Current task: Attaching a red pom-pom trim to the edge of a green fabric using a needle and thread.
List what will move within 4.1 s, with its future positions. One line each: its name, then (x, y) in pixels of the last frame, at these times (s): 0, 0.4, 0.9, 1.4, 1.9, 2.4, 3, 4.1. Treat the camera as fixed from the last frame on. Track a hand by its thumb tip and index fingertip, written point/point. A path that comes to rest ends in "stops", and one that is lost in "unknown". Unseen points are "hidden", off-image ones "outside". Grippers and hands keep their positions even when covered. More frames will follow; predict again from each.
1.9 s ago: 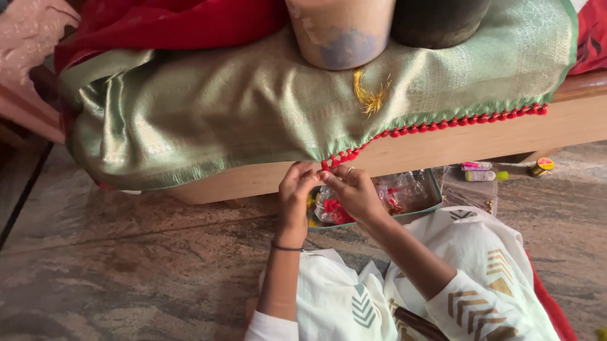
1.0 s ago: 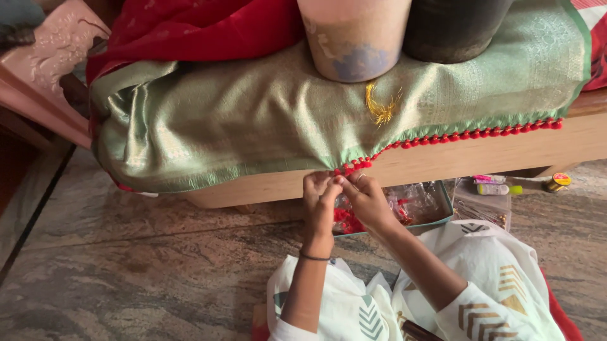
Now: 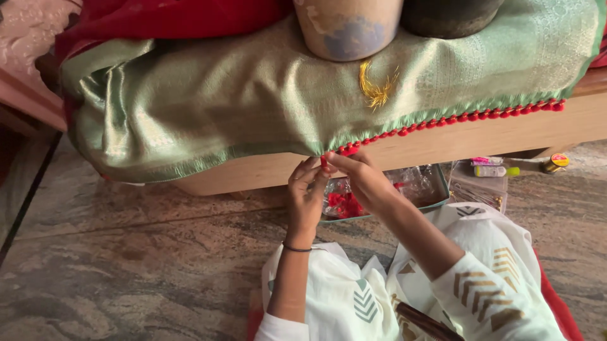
brown comb: (427, 322) (427, 322) (427, 322) (404, 237) (389, 180) (383, 194) (394, 185) (416, 311)
red pom-pom trim: (440, 122) (445, 121) (442, 123) (442, 124) (452, 128) (450, 126) (449, 125) (435, 129)
left hand: (328, 170)/(334, 169) (325, 168)/(327, 156) (320, 159)/(327, 163) (312, 159)/(318, 164) (322, 163)/(329, 165) (319, 159)/(326, 161) (328, 159)/(331, 175) (322, 180)/(330, 176)
right hand: (334, 156)/(328, 157) (330, 170)/(326, 175) (415, 322)/(418, 297) (420, 290)/(403, 277) (371, 186)/(359, 168) (374, 204)/(363, 193) (371, 174)/(356, 176) (337, 175)/(328, 169)

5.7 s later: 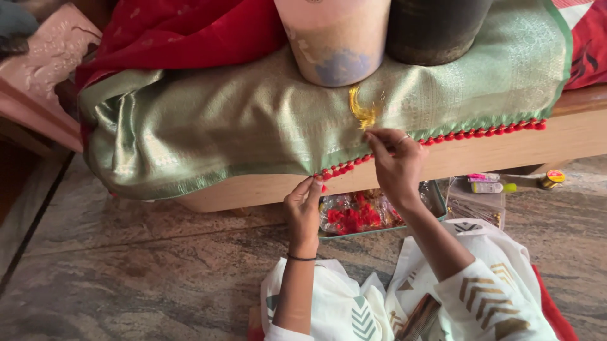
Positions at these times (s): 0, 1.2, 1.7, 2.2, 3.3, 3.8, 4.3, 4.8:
gold thread strand: (367, 131) hidden hidden hidden outside (452, 237) (379, 200) (337, 178)
left hand: (318, 181)/(321, 176) (324, 178)/(322, 175) (320, 181)/(318, 179) (321, 181)/(319, 179) (317, 184)/(316, 181) (320, 187)/(321, 185) (321, 181)/(324, 178) (327, 184)/(337, 184)

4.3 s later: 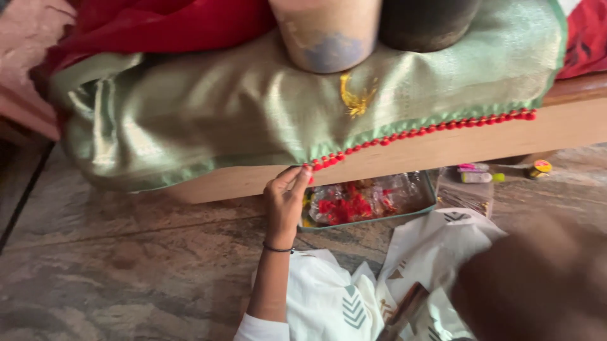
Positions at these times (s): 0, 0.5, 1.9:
gold thread strand: (359, 189) (320, 168) (318, 179)
left hand: (304, 170)/(307, 168) (310, 174)/(320, 174) (312, 180)/(316, 172)

